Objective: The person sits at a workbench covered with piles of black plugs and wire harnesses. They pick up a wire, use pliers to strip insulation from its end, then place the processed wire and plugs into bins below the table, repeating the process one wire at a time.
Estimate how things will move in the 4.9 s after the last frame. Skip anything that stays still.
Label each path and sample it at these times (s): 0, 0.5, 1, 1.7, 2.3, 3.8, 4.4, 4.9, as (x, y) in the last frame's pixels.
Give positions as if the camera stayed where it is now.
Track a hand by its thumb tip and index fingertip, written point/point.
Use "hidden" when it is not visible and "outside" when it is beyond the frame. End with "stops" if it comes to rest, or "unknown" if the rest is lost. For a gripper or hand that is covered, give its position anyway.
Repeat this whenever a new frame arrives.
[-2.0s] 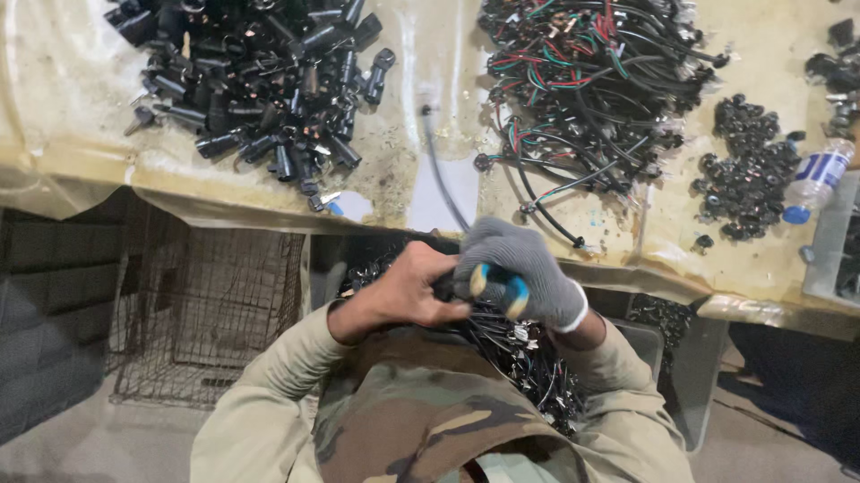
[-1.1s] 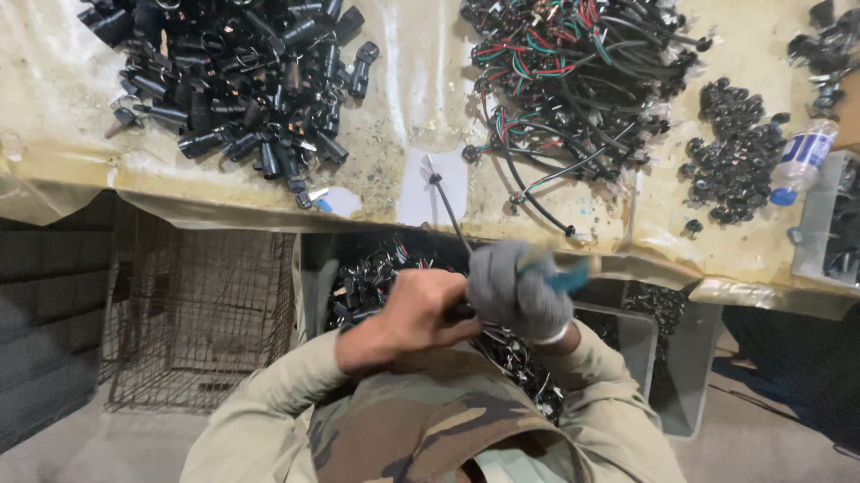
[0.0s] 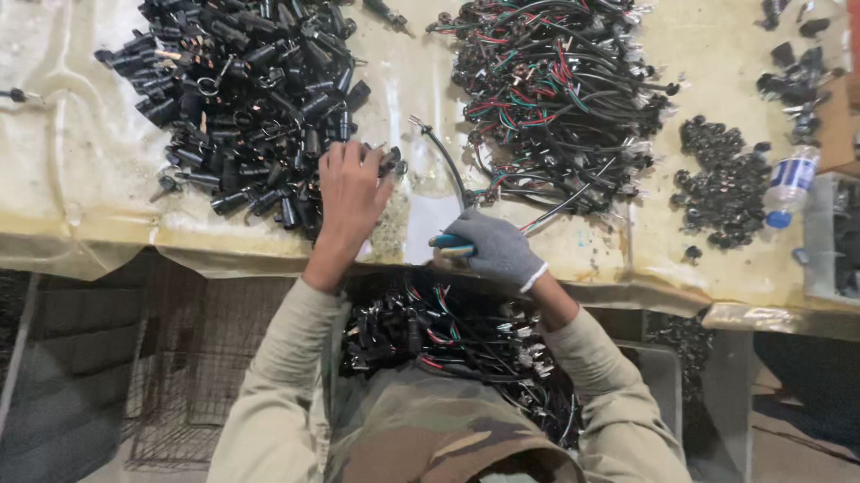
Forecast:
blue and yellow handled pliers: (454, 246) (437, 233) (465, 301) (469, 290) (605, 320) (462, 242) (516, 323) (476, 321)
black wire harness: (453, 172) (453, 167) (423, 243) (419, 260) (479, 307) hidden hidden hidden
black cylindrical plug: (382, 161) (415, 255) (431, 304) (431, 304) (484, 365) hidden hidden hidden
black wire harness: (571, 199) (571, 199) (571, 199) (571, 199) (571, 199) (535, 206) (492, 226) (445, 249)
black cylindrical plug: hidden hidden hidden hidden hidden (406, 206) (439, 312) (434, 330)
left hand: (390, 174)/(383, 150) (413, 250)/(430, 243) (450, 333)/(451, 316) (455, 313)/(446, 296) (504, 383)/(488, 360) (418, 215)/(414, 192) (459, 323)/(456, 311) (458, 349)/(459, 325)
right hand: (442, 261)/(443, 238) (442, 237)/(443, 223) (453, 316)/(452, 296) (448, 293)/(457, 281) (624, 345)/(576, 357) (456, 255)/(468, 234) (551, 293)/(547, 286) (452, 332)/(453, 311)

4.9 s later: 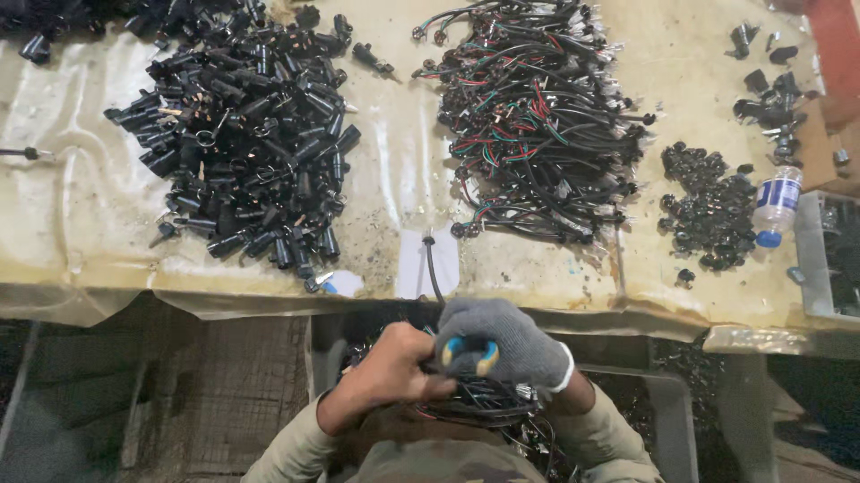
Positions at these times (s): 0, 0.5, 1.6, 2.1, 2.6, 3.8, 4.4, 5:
blue and yellow handled pliers: (469, 353) (551, 358) (537, 152) (432, 286) (437, 264) (560, 341) (521, 275) (678, 208)
black wire harness: (435, 282) (451, 307) hidden hidden hidden hidden hidden hidden
black cylindrical plug: (430, 364) (448, 382) hidden hidden hidden hidden hidden hidden
black wire harness: hidden hidden hidden (449, 214) (470, 206) (439, 305) (454, 354) hidden
black cylindrical plug: hidden hidden hidden (337, 232) (387, 227) (459, 381) (433, 415) hidden
black wire harness: hidden hidden hidden (508, 264) (508, 264) (508, 264) (480, 250) (620, 171)
left hand: (454, 382)/(455, 357) (466, 386)/(457, 372) (389, 325)/(384, 286) (368, 252)/(352, 223) (396, 243)/(386, 212) (474, 390)/(471, 365) (439, 434)/(446, 420) (417, 349)/(433, 310)
right hand: (446, 364)/(445, 343) (544, 353)/(522, 366) (494, 138)/(495, 150) (423, 292)/(441, 276) (429, 283)/(445, 259) (547, 331)/(533, 360) (480, 268)/(486, 283) (634, 174)/(641, 173)

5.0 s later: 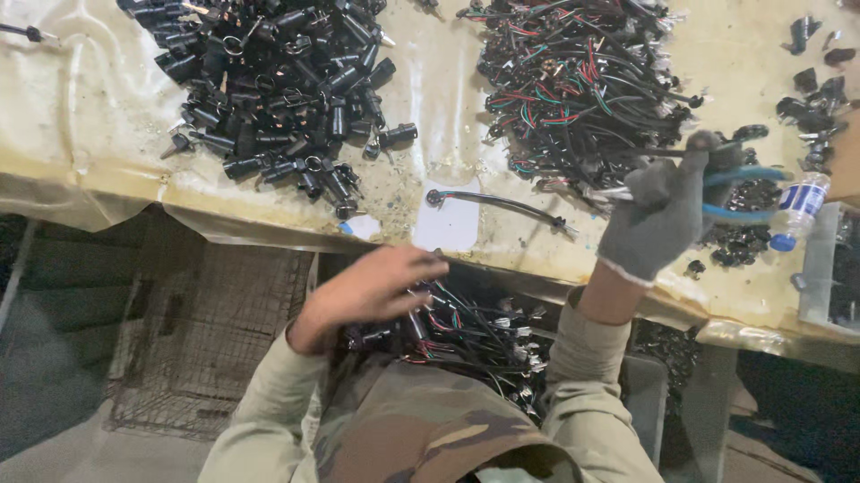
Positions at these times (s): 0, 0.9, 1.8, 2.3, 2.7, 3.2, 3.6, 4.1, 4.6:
blue and yellow handled pliers: (719, 196) (456, 232) (599, 326) (565, 286) (447, 215) (460, 224) (457, 233) (478, 310) (597, 340)
black wire harness: (658, 152) (495, 173) (468, 290) (469, 294) hidden hidden hidden hidden hidden
black cylindrical plug: hidden (435, 231) (463, 337) (477, 351) hidden hidden hidden hidden hidden
black wire harness: (500, 203) (500, 203) (500, 203) (500, 203) (530, 212) (536, 209) (529, 203) (416, 244) (548, 209)
black cylindrical plug: hidden hidden hidden hidden hidden (316, 189) (378, 199) (436, 326) (424, 310)
left hand: (422, 303)/(442, 268) (434, 231)/(450, 210) (479, 345)/(467, 328) (484, 369)/(486, 340) (417, 369)/(444, 335) (333, 193)/(316, 179) (375, 198)/(380, 179) (452, 340)/(450, 322) (422, 315)/(428, 323)
right hand: (681, 154)/(688, 155) (441, 239)/(462, 217) (553, 312)/(540, 321) (549, 314)/(544, 319) (437, 215)/(434, 199) (447, 227)/(468, 207) (444, 234)/(461, 223) (454, 342)/(450, 317) (518, 315)/(543, 302)

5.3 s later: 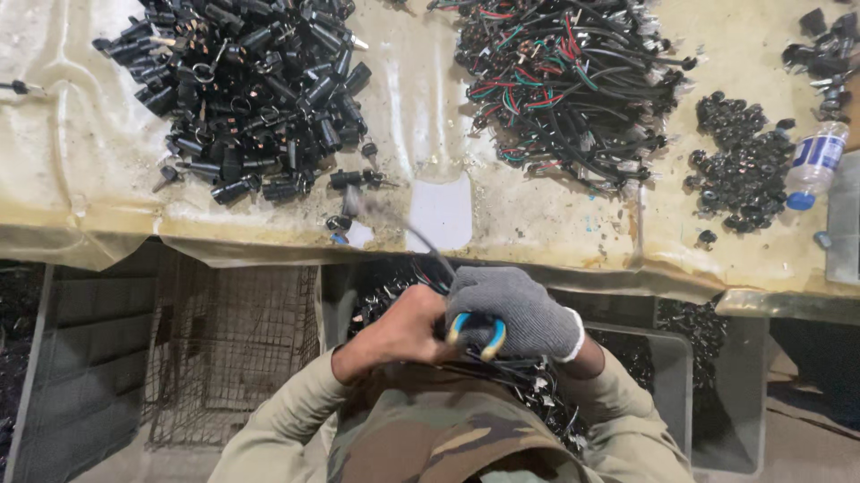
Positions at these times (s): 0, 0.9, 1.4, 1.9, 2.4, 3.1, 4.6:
blue and yellow handled pliers: (476, 331) (563, 347) (551, 184) (714, 152) (451, 248) (476, 315) (546, 299)
black wire harness: (423, 241) (482, 263) (443, 378) hidden hidden hidden hidden
black cylindrical plug: (441, 329) (467, 354) (400, 366) hidden hidden hidden hidden
black wire harness: hidden hidden hidden (633, 113) (504, 186) (469, 235) (503, 243)
black cylindrical plug: (349, 205) (349, 205) (349, 205) (349, 207) (397, 242) (441, 322) (466, 332)
left hand: (463, 349)/(465, 329) (491, 365)/(487, 344) (421, 392)/(443, 380) (361, 232)/(341, 205) (420, 246)/(395, 226) (456, 345)/(453, 321) (475, 350)/(462, 326)
right hand: (477, 365)/(465, 326) (541, 366)/(528, 368) (533, 189)/(547, 170) (673, 135)/(666, 135) (452, 252)/(456, 237) (465, 334)/(453, 309) (484, 300)/(490, 285)

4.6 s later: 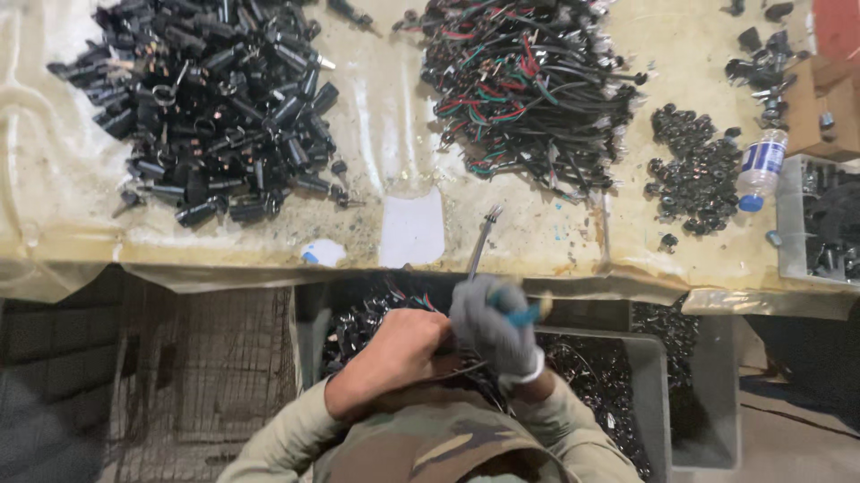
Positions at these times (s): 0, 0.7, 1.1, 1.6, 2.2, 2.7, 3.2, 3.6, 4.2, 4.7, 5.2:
blue and yellow handled pliers: (521, 309) (541, 100) (514, 199) (539, 210) (557, 183) (440, 188) (597, 127) (414, 252) (411, 245) (417, 239) (445, 325)
black wire harness: (477, 255) (476, 315) (482, 322) (463, 423) hidden hidden hidden hidden hidden hidden hidden
black cylindrical plug: (445, 346) (417, 373) (427, 377) (386, 414) hidden hidden hidden hidden hidden hidden hidden
bunch of wire harnesses: (531, 114) (518, 109) (514, 177) (528, 187) (528, 201) (538, 203) stops
black wire harness: hidden hidden hidden hidden hidden hidden hidden (461, 195) (465, 198) (464, 199) (411, 247)
black cylindrical plug: hidden hidden hidden hidden hidden hidden hidden (352, 116) (314, 104) (351, 156) (410, 331)
left hand: (455, 364)/(441, 340) (434, 389)/(439, 373) (440, 392)/(447, 372) (380, 430)/(410, 423) (195, 156)/(113, 113) (283, 151)/(212, 128) (323, 159)/(269, 132) (366, 146)/(373, 114) (343, 87)/(332, 69) (373, 157)/(370, 133) (431, 348)/(426, 333)
right hand: (461, 312)/(466, 297) (523, 123)/(550, 106) (496, 203)/(517, 189) (519, 213)/(537, 194) (528, 192)/(545, 168) (452, 192)/(456, 181) (549, 112)/(548, 111) (416, 263)/(413, 243) (417, 261)/(420, 228) (405, 253)/(419, 230) (440, 351)/(425, 320)

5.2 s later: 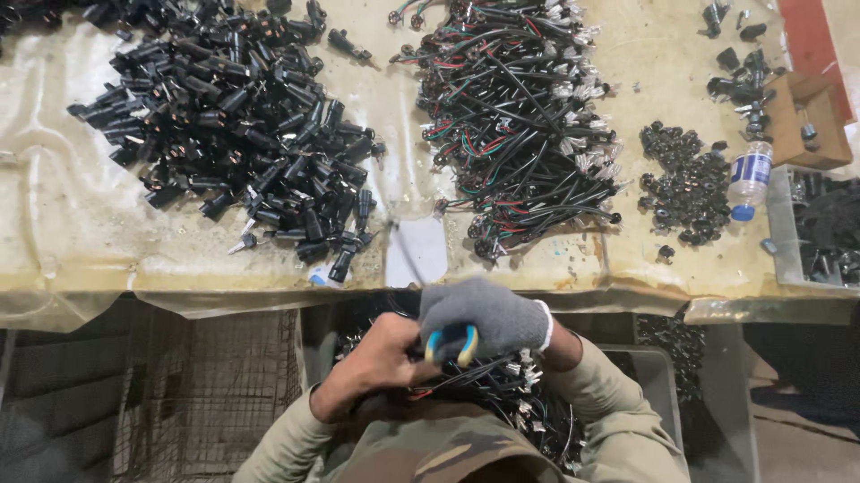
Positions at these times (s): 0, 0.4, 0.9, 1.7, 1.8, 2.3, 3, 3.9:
blue and yellow handled pliers: (450, 341) (441, 306) (543, 361) (583, 150) (609, 142) (521, 179) (426, 243) (423, 247)
black wire harness: (414, 266) (434, 246) (453, 301) hidden hidden hidden hidden hidden
black cylindrical plug: (415, 349) (410, 333) (445, 386) hidden hidden hidden hidden hidden
black wire harness: hidden hidden hidden hidden hidden (451, 227) (457, 178) (449, 192)
black cylindrical plug: hidden hidden hidden hidden hidden (350, 179) (348, 185) (348, 286)
left hand: (437, 366)/(431, 350) (433, 335)/(427, 315) (471, 396)/(466, 378) (418, 317)/(413, 286) (397, 248)/(381, 228) (380, 208)/(362, 184) (364, 190)/(346, 161) (346, 278)/(359, 281)
right hand: (446, 366)/(430, 336) (426, 326)/(436, 309) (513, 391)/(500, 390) (543, 139)/(552, 145) (556, 128)/(565, 130) (477, 185)/(475, 189) (409, 249)/(416, 235) (413, 257)/(422, 247)

